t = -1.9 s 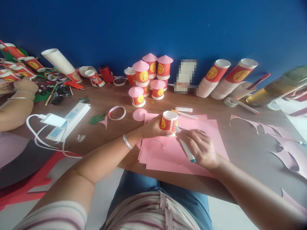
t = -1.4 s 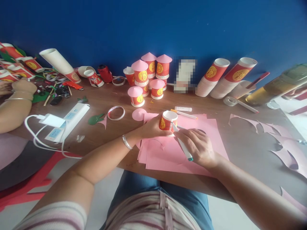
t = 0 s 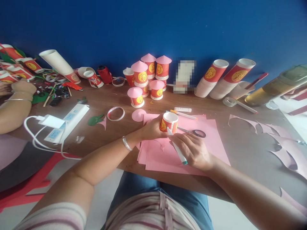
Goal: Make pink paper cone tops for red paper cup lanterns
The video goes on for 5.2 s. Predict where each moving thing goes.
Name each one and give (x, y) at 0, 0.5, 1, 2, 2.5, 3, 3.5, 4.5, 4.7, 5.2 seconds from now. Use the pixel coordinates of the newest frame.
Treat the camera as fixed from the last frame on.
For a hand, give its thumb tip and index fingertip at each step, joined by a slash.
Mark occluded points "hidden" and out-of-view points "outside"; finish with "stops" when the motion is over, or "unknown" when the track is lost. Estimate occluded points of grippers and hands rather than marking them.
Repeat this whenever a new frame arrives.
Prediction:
white utility knife with teal end: (177, 149) (178, 148) (181, 147) (184, 145) (185, 149) (184, 150) (181, 150) (183, 147) (186, 147) (186, 146)
left hand: (174, 136)/(173, 122) (174, 137)/(171, 124) (172, 133)/(172, 127) (174, 134)/(174, 125) (174, 135)/(174, 127) (172, 130)/(173, 123) (172, 132)/(174, 122) stops
right hand: (178, 142)/(168, 136) (179, 142)/(169, 135) (182, 141)/(172, 133) (185, 140)/(175, 133) (183, 142)/(175, 137) (180, 142)/(173, 137) (176, 142)/(170, 140) (180, 141)/(174, 136) stops

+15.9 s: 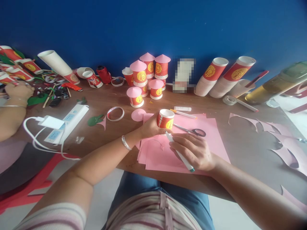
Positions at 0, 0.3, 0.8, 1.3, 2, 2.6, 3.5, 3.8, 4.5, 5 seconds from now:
white utility knife with teal end: (181, 154) (178, 150) (181, 148) (180, 147) (183, 147) (184, 149) (184, 147) (184, 148) (183, 152) (183, 151)
right hand: (174, 145)/(172, 146) (175, 143)/(170, 142) (177, 140)/(172, 139) (176, 140)/(172, 138) (182, 140)/(172, 135) (181, 139)/(175, 139) (180, 138)/(174, 135) (181, 139)/(173, 137) (179, 141)/(174, 142) (180, 141)/(174, 140)

